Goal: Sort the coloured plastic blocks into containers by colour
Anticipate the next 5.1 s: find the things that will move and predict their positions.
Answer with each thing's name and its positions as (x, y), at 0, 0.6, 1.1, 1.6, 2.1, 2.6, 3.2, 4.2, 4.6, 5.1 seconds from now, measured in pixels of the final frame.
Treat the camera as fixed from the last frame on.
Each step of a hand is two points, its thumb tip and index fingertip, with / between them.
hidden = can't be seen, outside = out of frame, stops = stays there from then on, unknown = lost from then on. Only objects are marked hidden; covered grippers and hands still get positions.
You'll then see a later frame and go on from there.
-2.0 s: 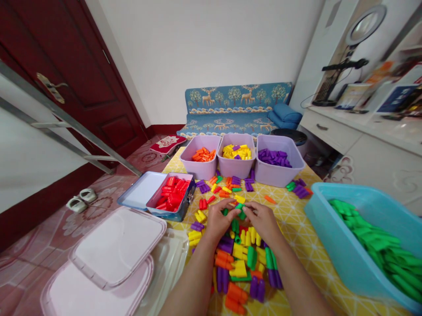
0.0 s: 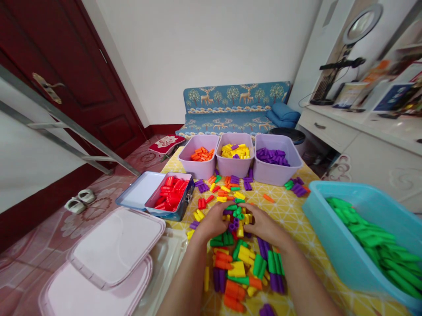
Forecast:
pile of mixed coloured blocks: (240, 246) (239, 247) (240, 248) (240, 247) (240, 246) (239, 246) (239, 243) (233, 240) (232, 241) (237, 239)
left hand: (227, 222)/(236, 203) (219, 195)/(221, 211) (227, 210)/(229, 196) (231, 211)/(233, 197) (231, 206)/(232, 201) (228, 201)/(229, 198) (225, 203)/(229, 200) (214, 198)/(218, 194) (208, 197)/(210, 192) (209, 198)/(212, 192)
right hand: (247, 227)/(237, 204) (241, 210)/(239, 211) (237, 212)/(240, 195) (242, 204)/(238, 203) (240, 207)/(237, 200) (241, 205)/(237, 199) (232, 183)/(231, 176) (206, 182)/(209, 185) (199, 193)/(196, 188) (238, 182)/(239, 180)

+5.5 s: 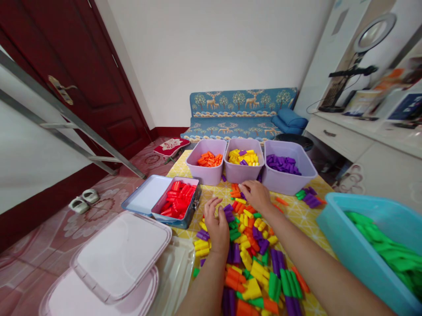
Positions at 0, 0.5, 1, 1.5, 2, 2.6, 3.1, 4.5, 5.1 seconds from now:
pile of mixed coloured blocks: (249, 253) (250, 253) (251, 256) (251, 257) (250, 266) (242, 256) (240, 261) (244, 255) (251, 252)
left hand: (220, 207)/(223, 201) (221, 208)/(224, 201) (222, 208)/(226, 203) (228, 211)/(231, 203) (234, 211)/(236, 219) (234, 210)/(235, 218) (243, 222)/(242, 210) (223, 264)/(223, 237) (243, 223)/(240, 216)
right hand: (240, 186)/(240, 187) (244, 190)/(242, 195) (259, 208)/(256, 203) (251, 218)/(249, 204) (271, 304)/(271, 248) (248, 253)/(250, 222) (250, 243)/(249, 225) (253, 241)/(252, 225) (264, 245)/(258, 222)

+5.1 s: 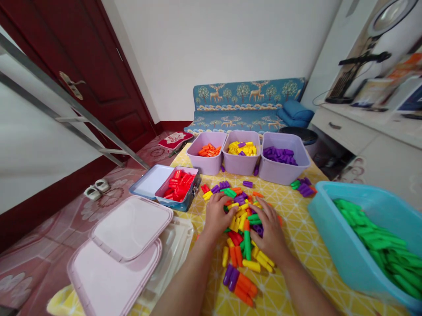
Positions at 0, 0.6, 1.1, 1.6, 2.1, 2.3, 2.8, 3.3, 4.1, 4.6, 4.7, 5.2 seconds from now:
left hand: (236, 206)/(234, 201) (229, 204)/(231, 202) (232, 210)/(234, 205) (230, 210)/(233, 207) (230, 208)/(227, 192) (229, 210)/(229, 196) (229, 207)/(230, 202) (231, 206)/(230, 199) (242, 220)/(244, 206) (232, 213)/(234, 197) (234, 214)/(235, 196) (236, 212)/(235, 209)
right hand: (253, 226)/(249, 206) (240, 214)/(235, 207) (250, 201)/(248, 199) (245, 175)/(246, 170) (236, 205)/(227, 195) (237, 207)/(231, 198) (267, 220)/(265, 208) (239, 216)/(235, 202) (248, 206)/(241, 199) (257, 205)/(254, 202) (262, 203)/(259, 200) (267, 185)/(268, 179)

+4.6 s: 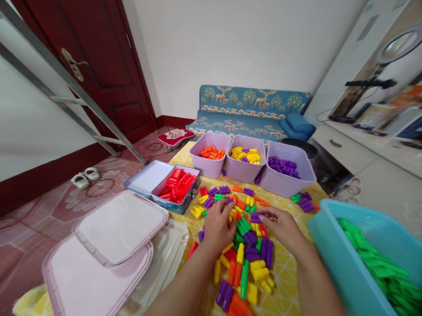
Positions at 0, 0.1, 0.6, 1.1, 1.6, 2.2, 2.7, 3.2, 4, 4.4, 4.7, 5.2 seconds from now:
yellow block: hidden hidden hidden hidden hidden hidden (237, 214) (238, 214) (255, 208) (251, 216) (249, 219) (253, 224)
left hand: (232, 222)/(236, 205) (234, 223)/(237, 204) (236, 221)/(236, 218) (236, 220)/(235, 220) (231, 221)/(234, 213) (229, 213)/(231, 209) (225, 215)/(227, 204) (229, 219)/(235, 209) (227, 217)/(235, 212) stops
right hand: (260, 217)/(256, 213) (265, 215)/(262, 212) (272, 197)/(273, 190) (251, 213)/(243, 202) (243, 225)/(237, 209) (241, 216)/(239, 212) (241, 216)/(239, 213) (240, 216)/(238, 212) (256, 212)/(255, 206) (253, 217)/(250, 212) (251, 222)/(247, 217) (261, 192)/(261, 185)

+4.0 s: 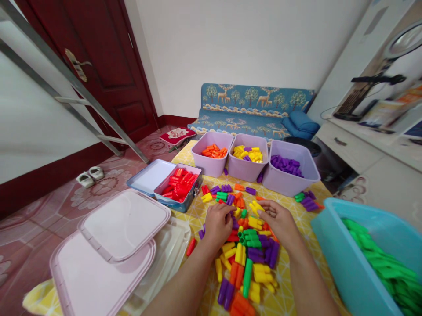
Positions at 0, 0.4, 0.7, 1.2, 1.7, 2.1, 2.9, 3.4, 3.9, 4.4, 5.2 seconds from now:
yellow block: (256, 207) (253, 215) (250, 218) (255, 223) (249, 219) (243, 215) (245, 208) (242, 211) (242, 211) (241, 210) (287, 165)
left hand: (228, 216)/(237, 210) (228, 216)/(237, 210) (228, 216)/(237, 210) (228, 216)/(236, 211) (231, 216)/(237, 209) (234, 218)/(238, 203) (243, 219)/(242, 206) (241, 217)/(241, 207) (237, 215)/(239, 209) (237, 214)/(239, 208) (234, 212)/(238, 210)
right hand: (258, 211)/(257, 205) (255, 216)/(252, 210) (253, 220)/(248, 215) (263, 191)/(263, 184) (246, 222)/(244, 213) (239, 217)/(236, 205) (246, 208)/(240, 213) (243, 213)/(240, 212) (244, 216)/(243, 210) (242, 215)/(241, 212) (286, 166)/(290, 165)

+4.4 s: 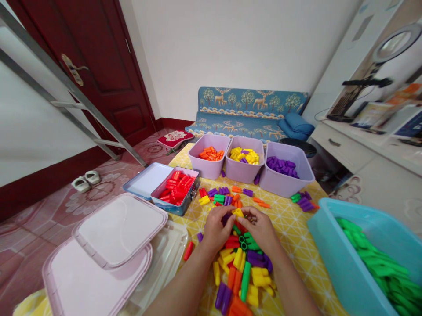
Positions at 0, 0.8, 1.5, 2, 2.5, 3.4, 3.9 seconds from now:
yellow block: (238, 212) (282, 167) (236, 212) (240, 207) (248, 178) hidden hidden
left hand: (234, 216)/(236, 210) (231, 214)/(236, 212) (234, 214)/(234, 203) (235, 209)/(239, 201) (248, 176)/(243, 175) (243, 152)/(245, 152) (245, 164)/(247, 160)
right hand: (239, 218)/(239, 214) (282, 168)/(285, 166) (237, 216)/(236, 211) (255, 207)/(250, 205) (254, 206)/(250, 208) (252, 209)/(248, 211) (251, 209)/(247, 211)

